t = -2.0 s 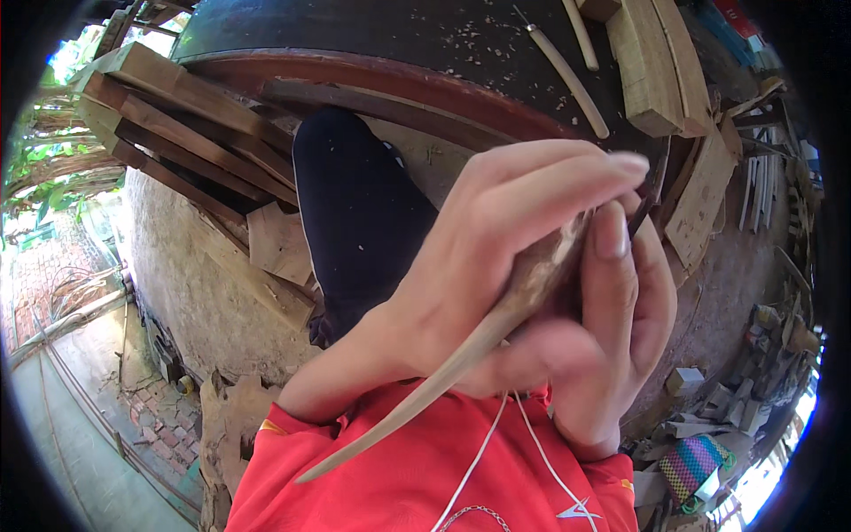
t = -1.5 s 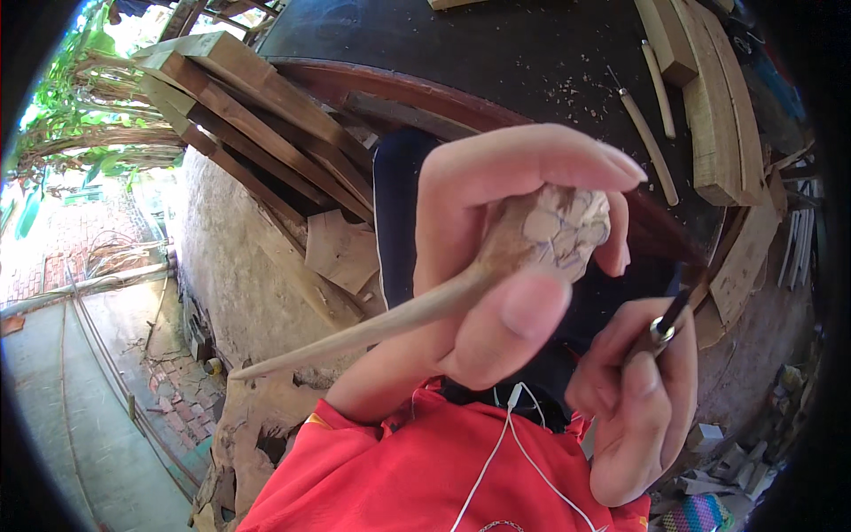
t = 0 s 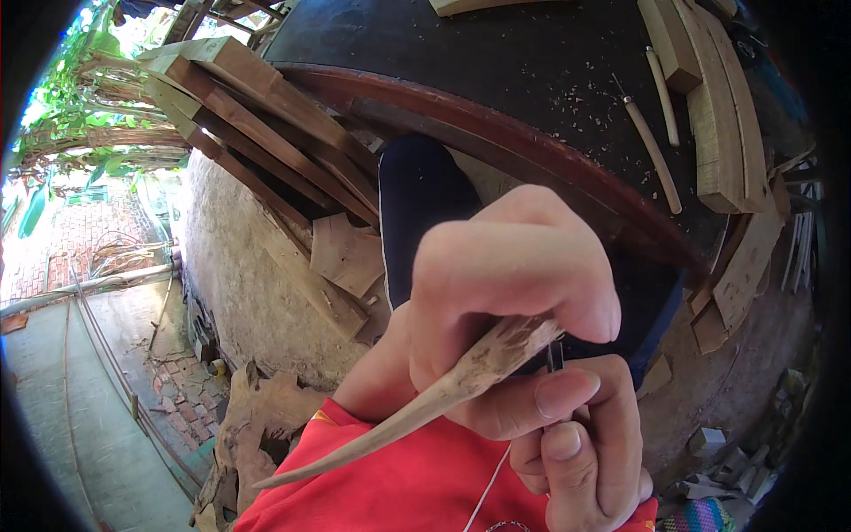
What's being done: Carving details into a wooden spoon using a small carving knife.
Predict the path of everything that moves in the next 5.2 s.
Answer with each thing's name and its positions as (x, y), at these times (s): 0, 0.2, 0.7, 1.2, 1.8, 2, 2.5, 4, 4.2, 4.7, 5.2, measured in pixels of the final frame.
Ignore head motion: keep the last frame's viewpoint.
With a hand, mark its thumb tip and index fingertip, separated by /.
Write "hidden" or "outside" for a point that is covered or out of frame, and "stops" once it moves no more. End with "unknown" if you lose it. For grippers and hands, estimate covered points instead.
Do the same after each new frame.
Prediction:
carved wooden spoon: (452, 387) (448, 395) (449, 425) (443, 437) (456, 447) (458, 449) (465, 465) (476, 450) (473, 435) (470, 444) (474, 457)
small wooden-handled carving knife: (556, 364) (553, 366) (559, 392) hidden hidden hidden hidden hidden hidden hidden hidden
left hand: (584, 412)/(590, 320) (571, 419)/(591, 344) (581, 432)/(597, 381) (591, 419)/(591, 375) (585, 424)/(591, 409) (580, 439)/(584, 408) (593, 448)/(590, 429) (613, 462)/(609, 381) (584, 428)/(610, 389) (598, 421)/(616, 401) (597, 442)/(601, 425)
right hand: (618, 367)/(554, 341) (561, 436)/(522, 389) (552, 456)/(516, 401) (548, 457)/(510, 414) (545, 468)/(516, 413) (549, 470)/(520, 415) (547, 487)/(531, 417) (561, 456)/(528, 421) (564, 460)/(529, 427) (549, 472)/(530, 418) (546, 461)/(517, 423)

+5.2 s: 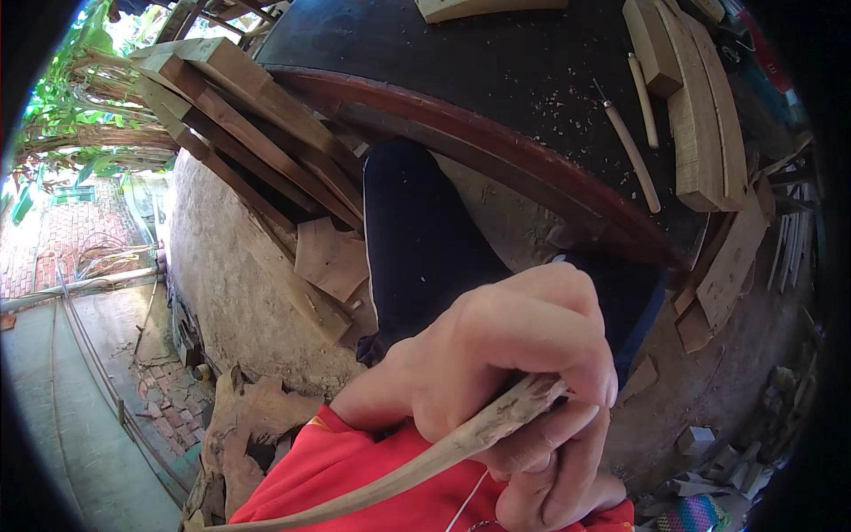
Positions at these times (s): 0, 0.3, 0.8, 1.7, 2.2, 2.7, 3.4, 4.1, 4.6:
carved wooden spoon: (459, 444) (458, 450) (460, 443) (455, 427) (440, 338) (435, 277) (518, 367) outside (589, 361)
small wooden-handled carving knife: hidden hidden hidden hidden (648, 389) (679, 302) (635, 479) outside (637, 423)
left hand: (581, 427)/(584, 409) (606, 452)/(609, 401) (594, 424)/(592, 383) (596, 405)/(602, 378) (472, 430)/(601, 259) (497, 274)/(611, 138) (442, 437)/(638, 405) outside (240, 495)/(493, 182)
right hand: (532, 452)/(501, 415) (544, 456)/(509, 422) (494, 441)/(512, 364) (497, 437)/(523, 360) (600, 403)/(613, 345) (550, 305)/(581, 251) (565, 470)/(553, 395) outside (560, 393)/(580, 380)

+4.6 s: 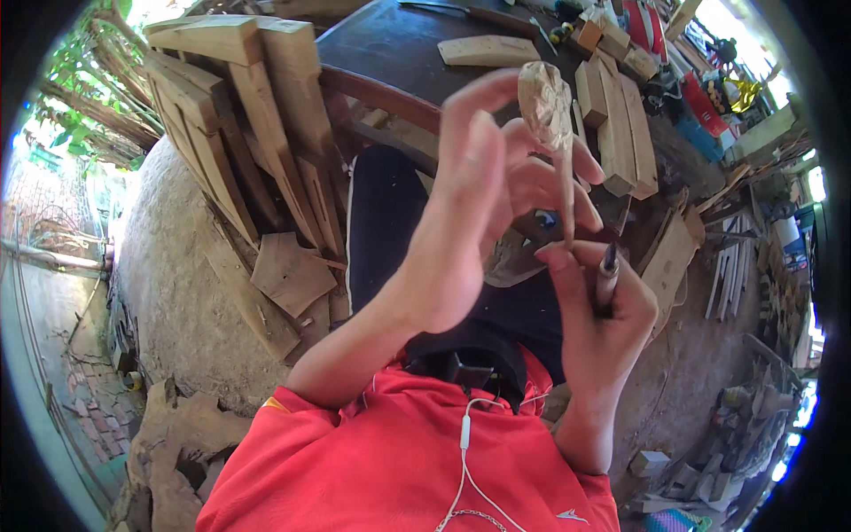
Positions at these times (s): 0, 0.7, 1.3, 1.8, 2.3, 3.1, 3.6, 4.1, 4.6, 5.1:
carved wooden spoon: (562, 157) (504, 117) (522, 160) (520, 148) (518, 150) (532, 150) (540, 145) (535, 143) (534, 151) (538, 157)
small wooden-handled carving knife: (606, 279) (557, 170) (573, 185) (548, 169) (550, 167) (564, 170) (595, 161) (567, 146) (557, 148) (544, 141)
left hand: (471, 105)/(530, 75) (513, 99)/(523, 86) (512, 147)/(522, 103) (507, 157)/(518, 123) (504, 178)/(503, 134) (511, 169)/(519, 128) (521, 164)/(523, 128) (517, 163)/(517, 131) (499, 178)/(500, 150) (498, 185)/(495, 156)
right hand: (546, 265)/(557, 258) (558, 170)/(540, 189) (569, 196)/(574, 179) (554, 178)/(548, 156) (557, 180)/(550, 156) (575, 175)/(576, 155) (602, 139)/(614, 157) (550, 158)/(572, 143) (545, 161)/(558, 143) (541, 151)/(549, 129)

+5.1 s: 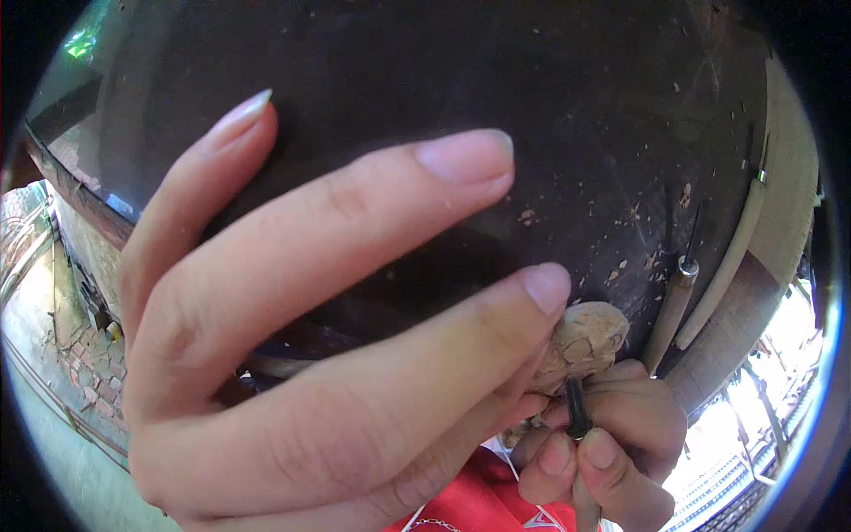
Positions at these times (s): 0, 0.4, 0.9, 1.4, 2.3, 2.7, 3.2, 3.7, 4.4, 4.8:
carved wooden spoon: (565, 352) (567, 360) (577, 357) (587, 360) (558, 362) (545, 368) (562, 351) (561, 340) (590, 340) (588, 330)
small wooden-handled carving knife: (582, 459) (583, 452) (597, 450) (603, 456) (563, 456) (554, 462) (573, 445) (590, 457) (586, 450) (582, 439)
left hand: (420, 402)/(428, 352) (444, 405)/(439, 363) (465, 403)/(453, 360) (514, 397)/(487, 366) (449, 396)/(436, 360) (421, 401)/(403, 378) (429, 402)/(421, 368) (485, 399)/(502, 358) (468, 380)/(515, 324) (489, 368)/(541, 334)
right hand: (555, 458)/(625, 455) (545, 441)/(599, 448) (563, 448)/(622, 454) (602, 417)/(619, 400) (542, 456)/(562, 462) (537, 445)/(553, 414) (559, 418)/(564, 409) (547, 423)/(610, 427) (608, 395)/(571, 474) (561, 388)/(560, 406)

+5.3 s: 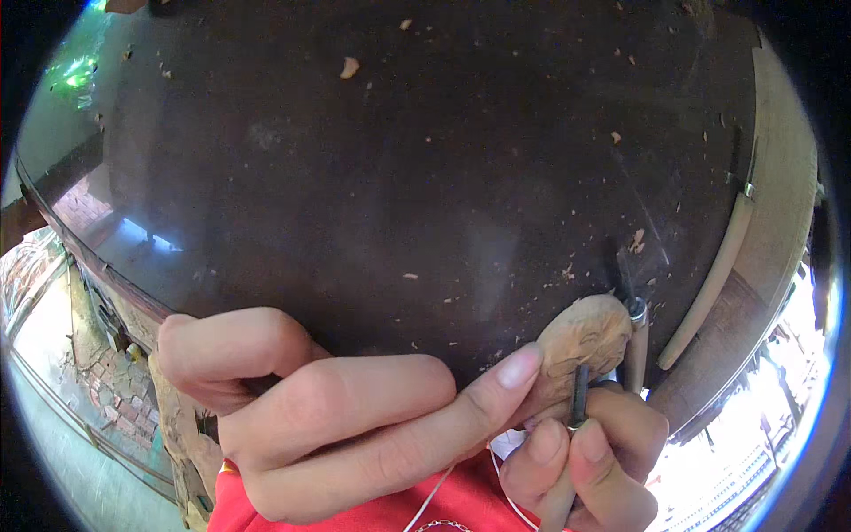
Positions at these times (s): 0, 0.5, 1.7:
carved wooden spoon: (561, 356) (598, 340) (631, 332)
small wooden-handled carving knife: (569, 450) (578, 445) (591, 440)
left hand: (459, 394)/(497, 370) (500, 411)/(501, 304) (489, 398)/(537, 302)
right hand: (591, 404)/(549, 447) (586, 393)/(550, 468) (572, 440)/(615, 384)

